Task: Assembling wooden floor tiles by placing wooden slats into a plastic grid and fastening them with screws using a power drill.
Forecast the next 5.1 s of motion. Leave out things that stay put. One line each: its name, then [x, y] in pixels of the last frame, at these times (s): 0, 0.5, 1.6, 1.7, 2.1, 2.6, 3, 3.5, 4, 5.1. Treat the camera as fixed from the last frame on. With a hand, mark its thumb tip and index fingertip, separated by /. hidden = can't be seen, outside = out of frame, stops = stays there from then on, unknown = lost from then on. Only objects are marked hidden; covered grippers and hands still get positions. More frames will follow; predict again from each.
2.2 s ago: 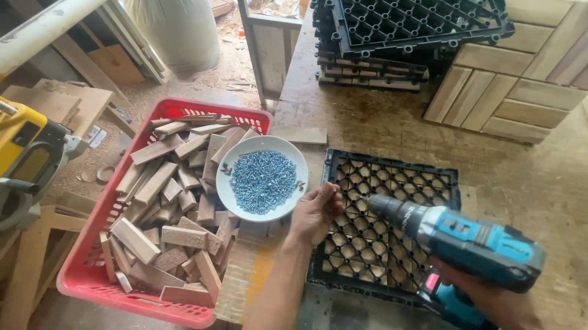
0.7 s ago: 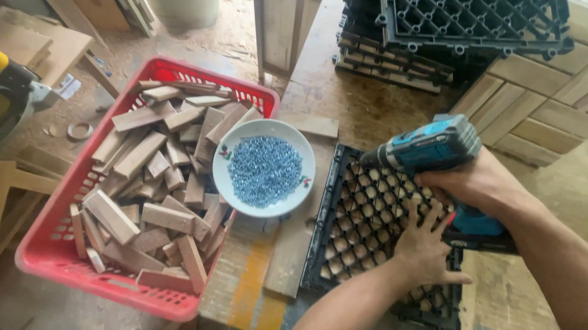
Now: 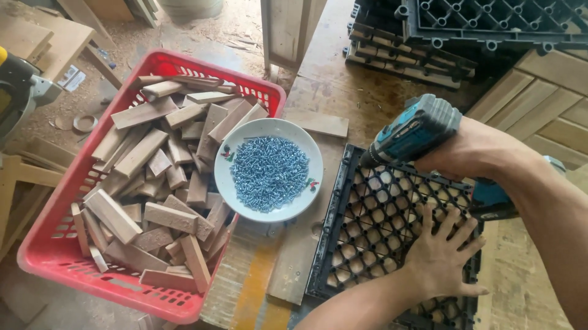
blue and black cordless drill: [416, 133] [425, 170] [511, 229] [522, 233] [529, 229] [491, 158] [464, 139] [446, 138] [535, 192] [530, 262]
left hand: [488, 290]/[485, 237] [489, 286]/[481, 235] [375, 174]/[381, 177] [376, 173]/[383, 178] [393, 184]/[400, 194] [454, 257]/[433, 200] [453, 258]/[434, 198] [453, 256]/[434, 198] [287, 169]/[279, 165] [402, 188]/[403, 196]
right hand: [417, 169]/[411, 153] [433, 200]/[427, 185] [483, 235]/[487, 246] [491, 233]/[491, 259] [499, 250]/[535, 206] [455, 171]/[472, 172] [429, 160]/[451, 163] [423, 167]/[431, 136] [496, 201]/[505, 217] [492, 269]/[498, 280]

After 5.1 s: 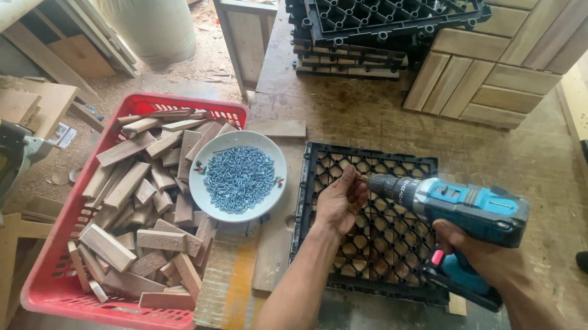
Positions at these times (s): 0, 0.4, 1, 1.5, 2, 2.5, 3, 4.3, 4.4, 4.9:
blue and black cordless drill: [464, 207] [456, 184] [420, 126] [406, 112] [467, 148] [518, 221] [509, 241] [458, 139] [450, 134] [425, 113]
left hand: [351, 167]/[355, 176] [350, 160]/[370, 176] [382, 198]/[336, 154] [381, 197]/[337, 155] [262, 178]/[246, 167] [266, 168]/[262, 160] [380, 190]/[378, 183] [356, 176]/[367, 165] [356, 168]/[362, 166] [364, 179]/[363, 171]
right hand: [435, 221]/[444, 230] [428, 197]/[449, 210] [393, 146]/[422, 159] [382, 138]/[404, 138] [435, 163]/[459, 193] [484, 225]/[497, 255] [471, 242]/[481, 270] [430, 154]/[448, 163] [424, 151]/[450, 160] [404, 137]/[423, 137]

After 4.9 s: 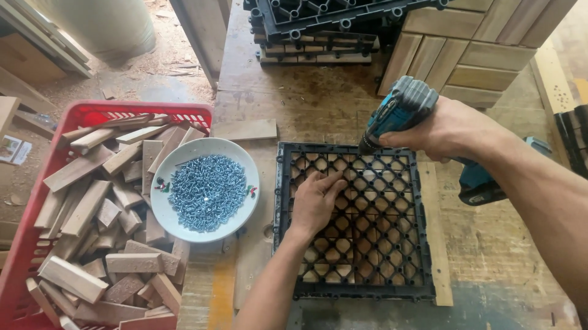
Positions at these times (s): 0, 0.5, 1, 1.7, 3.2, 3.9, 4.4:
blue and black cordless drill: [401, 112] [399, 136] [531, 242] [537, 204] [472, 156] [557, 252] [557, 293]
left hand: [342, 182]/[341, 171] [340, 175]/[338, 171] [378, 177]/[384, 177] [415, 183]/[401, 180] [424, 213]/[384, 159] [241, 179]/[234, 178] [399, 194]/[401, 201]
right hand: [379, 140]/[400, 138] [370, 167]/[407, 155] [485, 245]/[485, 263] [499, 226]/[525, 236] [475, 190]/[474, 173] [503, 265]/[510, 269] [492, 294]/[518, 324]

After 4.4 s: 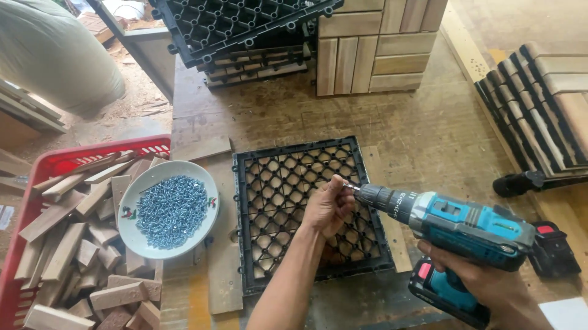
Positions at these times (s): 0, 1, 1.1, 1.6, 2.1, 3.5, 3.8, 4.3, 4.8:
blue and black cordless drill: [467, 229] [449, 180] [436, 167] [411, 145] [395, 131] [457, 172] [457, 240] [477, 246] [455, 193]
small silver screw: hidden hidden hidden hidden hidden hidden [343, 193] [361, 190] [364, 186]
left hand: [338, 177]/[345, 184] [359, 180]/[337, 165] [371, 201]/[329, 157] [375, 202]/[330, 157] [376, 202]/[329, 157] [200, 196]/[203, 193] [334, 185]/[338, 192] [354, 184]/[359, 188] [368, 212]/[327, 165]
right hand: [420, 244]/[444, 264] [423, 205]/[435, 190] [415, 196]/[433, 203] [403, 176]/[422, 178] [395, 162]/[395, 159] [430, 190]/[434, 188] [425, 245]/[425, 233] [443, 249]/[454, 278] [427, 206]/[452, 226]

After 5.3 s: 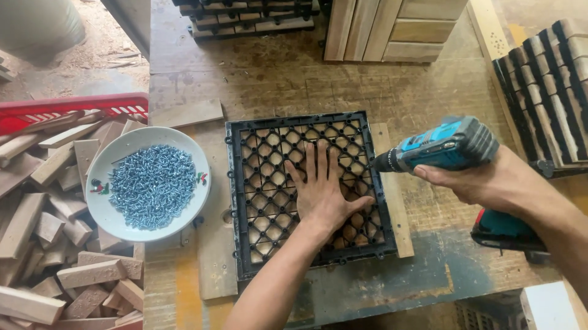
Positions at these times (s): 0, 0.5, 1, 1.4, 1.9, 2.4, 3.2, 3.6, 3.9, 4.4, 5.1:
blue and black cordless drill: [447, 147] [431, 130] [504, 204] [513, 254] [495, 274] [505, 221] [442, 162] [425, 187] [476, 200] [504, 231] [499, 212]
black plastic grid tile with wooden slats: [307, 191] [307, 191] [307, 191] [307, 191] [307, 191] [307, 191] [307, 191] [307, 191] [307, 191] [312, 181] [304, 149]
small silver screw: hidden hidden hidden hidden [362, 204] [387, 191] hidden hidden hidden hidden hidden
left hand: [374, 202]/[333, 146] [374, 204]/[332, 148] [176, 188]/[169, 192] [251, 189]/[245, 179] [356, 198]/[364, 201] [402, 230]/[355, 177] [400, 246]/[350, 179] [367, 225]/[340, 185] [177, 194]/[168, 189] [348, 258]/[337, 213] [176, 183]/[174, 182]
right hand: [420, 171]/[435, 180] [409, 158]/[427, 160] [470, 212]/[480, 234] [469, 254]/[483, 270] [452, 284]/[465, 302] [468, 233]/[489, 256] [416, 191]/[425, 173] [412, 219]/[418, 193] [445, 222]/[456, 200] [462, 237]/[478, 260] [458, 222]/[473, 250]

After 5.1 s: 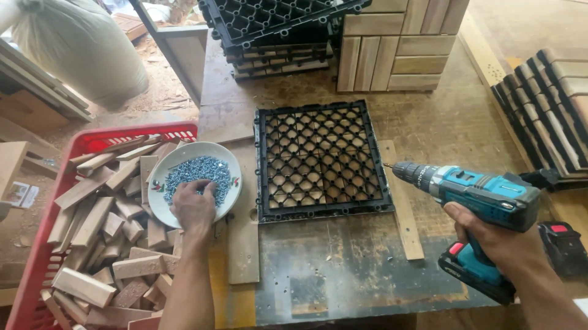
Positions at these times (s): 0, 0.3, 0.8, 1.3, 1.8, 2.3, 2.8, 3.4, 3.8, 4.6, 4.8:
blue and black cordless drill: [481, 195] [471, 200] [469, 222] [482, 179] [437, 159] [419, 152] [416, 160] [464, 213] [463, 225] [434, 169] [424, 165]
small silver screw: hidden hidden [359, 179] [385, 177] hidden hidden hidden hidden hidden hidden hidden
small silver screw: hidden hidden hidden hidden hidden hidden hidden hidden [349, 193] [357, 182] [355, 182]
left hand: [214, 183]/[213, 183] [193, 173]/[190, 166] [352, 176]/[361, 180] [375, 190]/[352, 162] [379, 202]/[347, 163] [311, 168]/[306, 155] [214, 184]/[210, 181] [313, 185]/[313, 184] [339, 187]/[347, 188] [360, 204]/[326, 166] [360, 202]/[326, 166]
right hand: [448, 206]/[463, 230] [438, 209]/[454, 228] [433, 230]/[447, 251] [455, 196]/[470, 211] [415, 183]/[445, 188] [404, 177]/[410, 165] [403, 185]/[414, 171] [430, 229]/[441, 237] [428, 238]/[442, 252] [412, 189]/[438, 206] [403, 186]/[426, 197]

